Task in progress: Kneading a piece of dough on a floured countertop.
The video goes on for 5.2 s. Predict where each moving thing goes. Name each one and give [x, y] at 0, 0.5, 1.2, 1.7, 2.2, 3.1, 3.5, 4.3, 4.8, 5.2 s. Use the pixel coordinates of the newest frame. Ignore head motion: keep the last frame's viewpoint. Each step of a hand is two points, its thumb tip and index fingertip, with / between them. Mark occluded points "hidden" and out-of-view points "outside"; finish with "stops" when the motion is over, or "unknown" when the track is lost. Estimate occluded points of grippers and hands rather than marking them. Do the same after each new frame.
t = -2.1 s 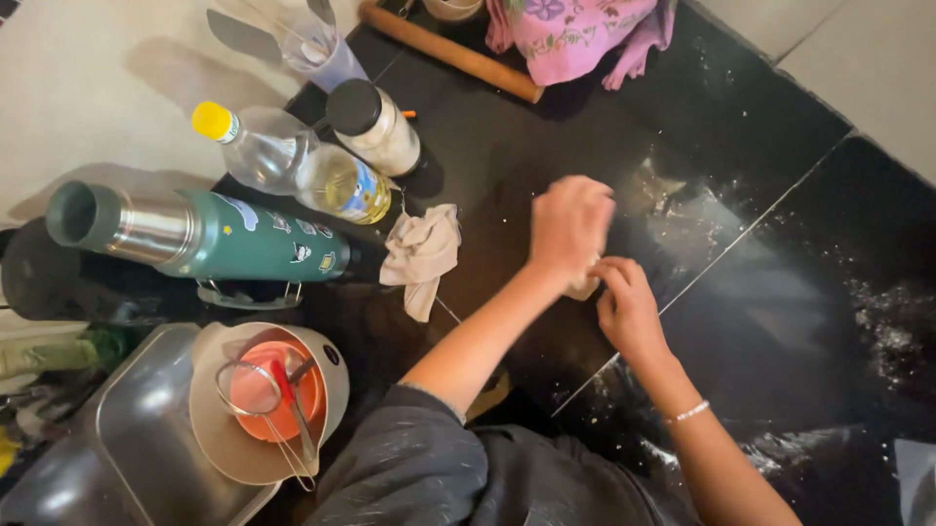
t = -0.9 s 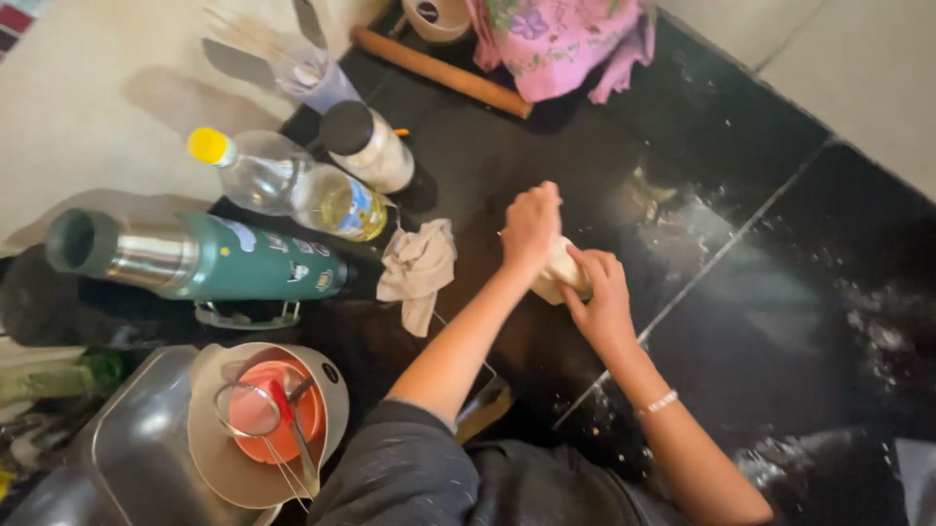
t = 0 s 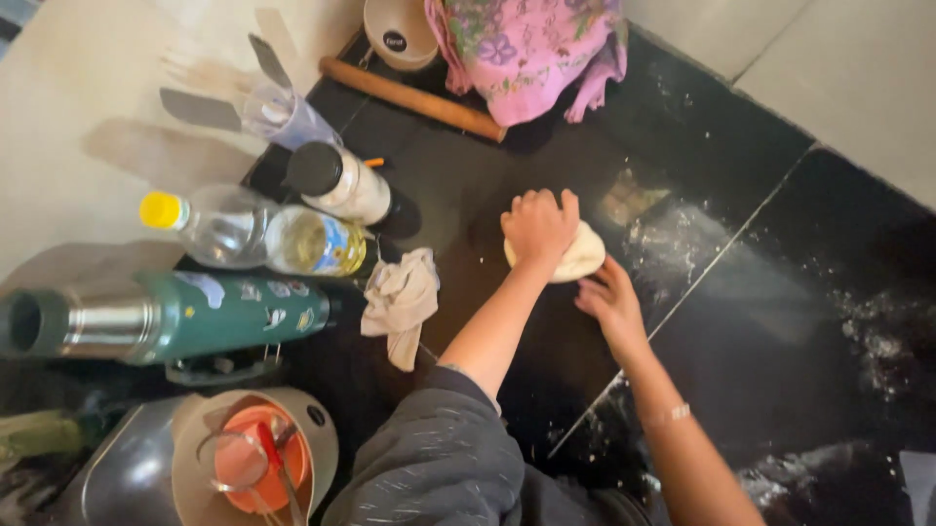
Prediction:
ball of pale dough: [563, 253] [565, 291] [584, 242] [567, 292] [543, 323] [564, 289] [579, 311] [580, 275] [573, 319] [570, 289]
left hand: [568, 196]/[550, 207] [570, 215]/[577, 216] [634, 203]/[618, 182] [555, 251]/[552, 249] [589, 312]/[569, 273] [545, 204]/[541, 236] [604, 300]/[591, 265] [576, 206]/[578, 243] [568, 273]/[556, 254] [586, 254]/[578, 232]
right hand: [583, 296]/[604, 257] [567, 308]/[565, 272] [667, 332]/[680, 308] [579, 294]/[593, 257] [627, 328]/[625, 308] [586, 305]/[583, 264] [597, 331]/[608, 283] [605, 300]/[608, 250] [593, 324]/[576, 292] [618, 300]/[628, 273]

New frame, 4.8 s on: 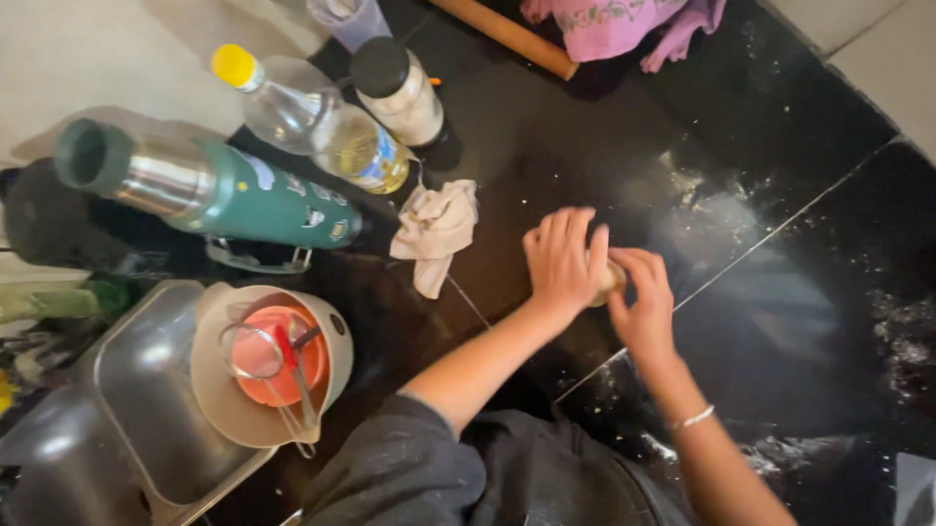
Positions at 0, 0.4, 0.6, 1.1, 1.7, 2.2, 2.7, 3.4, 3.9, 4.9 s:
ball of pale dough: [600, 279] [601, 250] [602, 252] [598, 261] [593, 272] [596, 284] [582, 262] [583, 254] [577, 264] [567, 283]
left hand: [604, 231]/[594, 210] [624, 215]/[621, 191] [601, 193]/[601, 205] [577, 238]/[591, 248] [603, 216]/[608, 188] [617, 221]/[600, 222] [577, 266]/[589, 228] [585, 172]/[614, 209] [586, 302]/[595, 255] [572, 194]/[587, 241]
right hand: [618, 288]/[608, 252] [647, 270]/[662, 244] [630, 249]/[651, 233] [598, 254]/[587, 260] [618, 216]/[617, 216] [620, 228]/[618, 248] [594, 265]/[592, 251] [613, 251]/[607, 245] [567, 299]/[574, 273] [639, 243]/[617, 247]

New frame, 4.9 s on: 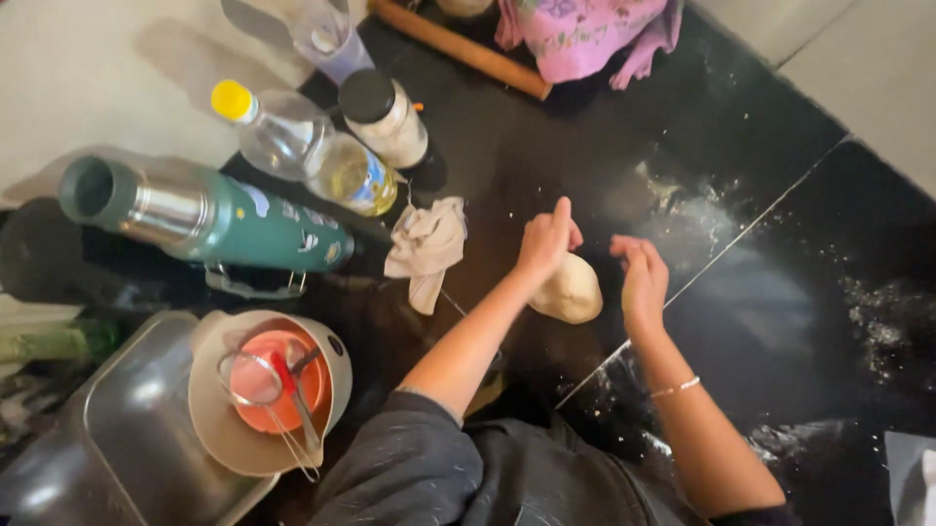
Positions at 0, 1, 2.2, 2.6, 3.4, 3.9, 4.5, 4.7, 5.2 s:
ball of pale dough: [566, 288] [582, 259] [558, 244] [569, 282] [579, 258] [557, 281] [586, 247] [591, 257] [536, 252]
left hand: [566, 202]/[583, 246] [627, 259]/[618, 240] [596, 188]/[579, 182] [597, 227]/[580, 254] [601, 172]/[584, 202] [597, 254]/[581, 262] [567, 174]/[573, 208] [570, 189]/[583, 229] [598, 244]/[583, 246]
right hand: [632, 245]/[612, 251] [606, 284]/[626, 260] [602, 326]/[605, 322] [593, 294]/[607, 286] [576, 302]/[612, 289] [567, 333]/[580, 323] [605, 296]/[634, 261] [588, 295]/[620, 279] [587, 321]/[595, 320]

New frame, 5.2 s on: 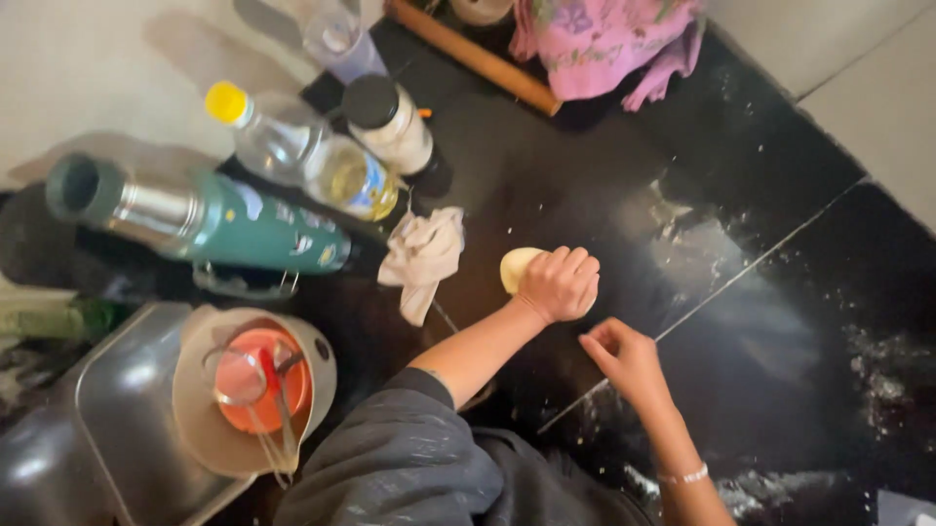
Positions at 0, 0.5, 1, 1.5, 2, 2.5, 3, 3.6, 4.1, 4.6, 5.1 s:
ball of pale dough: [535, 273] [577, 266] [535, 281] [555, 264] [578, 300] [575, 284] [586, 287] [580, 276] [557, 305] [574, 285] [578, 306]
left hand: [599, 272]/[584, 272] [578, 189]/[570, 200] [598, 265]/[577, 275] [601, 225]/[579, 234] [615, 222]/[601, 251] [640, 230]/[624, 197] [586, 261]/[585, 266] [544, 240]/[557, 250] [562, 304]/[550, 320] [576, 230]/[552, 226] [579, 243]/[578, 269]
right hand: [584, 346]/[592, 345] [581, 305]/[620, 266] [537, 320]/[570, 317] [573, 303]/[610, 265] [554, 334]/[598, 323] [564, 318]/[596, 331] [581, 328]/[623, 307] [618, 247]/[611, 245] [565, 313]/[573, 337] [598, 240]/[606, 254] [596, 279]/[584, 280]

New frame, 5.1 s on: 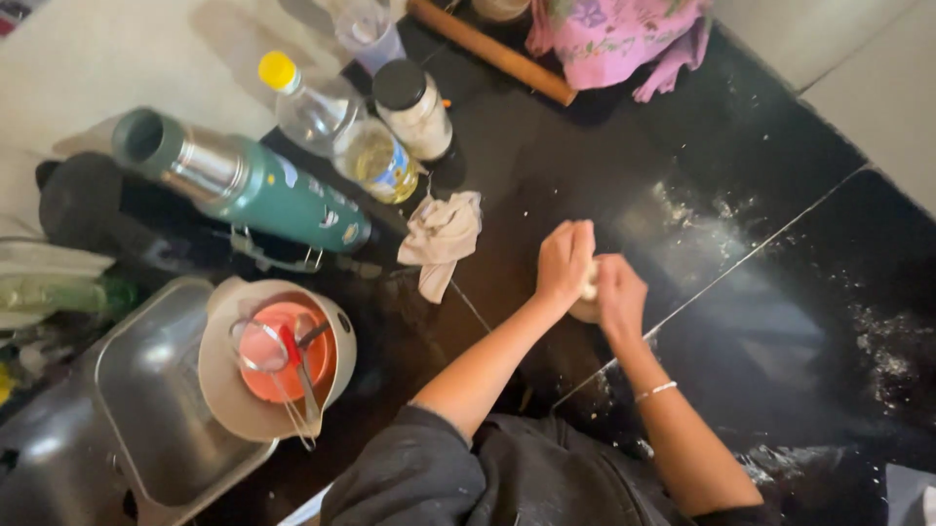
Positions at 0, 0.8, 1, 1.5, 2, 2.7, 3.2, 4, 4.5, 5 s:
ball of pale dough: [588, 289] [601, 279] [598, 254] [597, 283] [601, 264] [586, 284] [586, 312] [610, 279] [635, 358] [663, 346]
left hand: [589, 227]/[588, 252] [642, 264]/[628, 233] [637, 209]/[624, 183] [628, 231]/[627, 248] [599, 270]/[615, 244] [596, 196]/[609, 234] [589, 300]/[593, 269] [621, 199]/[625, 224] [716, 317]/[695, 346] [717, 334]/[721, 329]
right hand: [605, 263]/[592, 266] [726, 302]/[702, 306] [730, 308]/[705, 310] [623, 249]/[614, 243] [604, 267]/[603, 259] [636, 268]/[624, 280] [591, 322]/[588, 315] [663, 263]/[649, 263] [712, 358]/[673, 338] [707, 369]/[701, 347]

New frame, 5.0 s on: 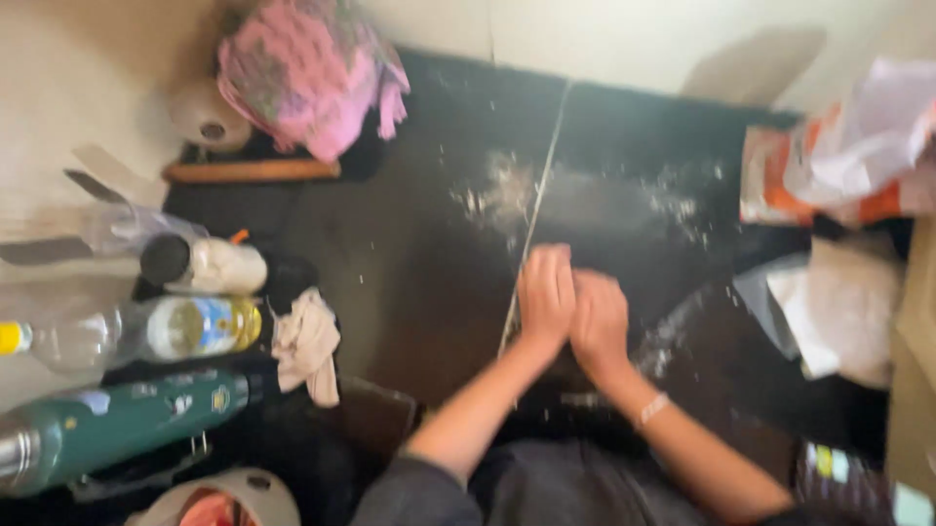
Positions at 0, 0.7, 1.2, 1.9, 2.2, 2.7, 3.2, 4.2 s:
ball of pale dough: [555, 293] [578, 260] [587, 303] [585, 288] [578, 250] [585, 261] [594, 274] hidden
left hand: [566, 261]/[571, 253] [553, 178]/[577, 203] [578, 256]/[569, 249] [575, 248]/[571, 223] [551, 162]/[570, 185] [584, 266]/[578, 252] [601, 258]/[591, 218] [602, 294]/[589, 281]
right hand: [580, 293]/[569, 277] [615, 231]/[596, 229] [616, 258]/[605, 273] [609, 247]/[601, 248] [637, 219]/[614, 231] [600, 278]/[588, 270] [600, 266]/[601, 245] [624, 270]/[609, 271]

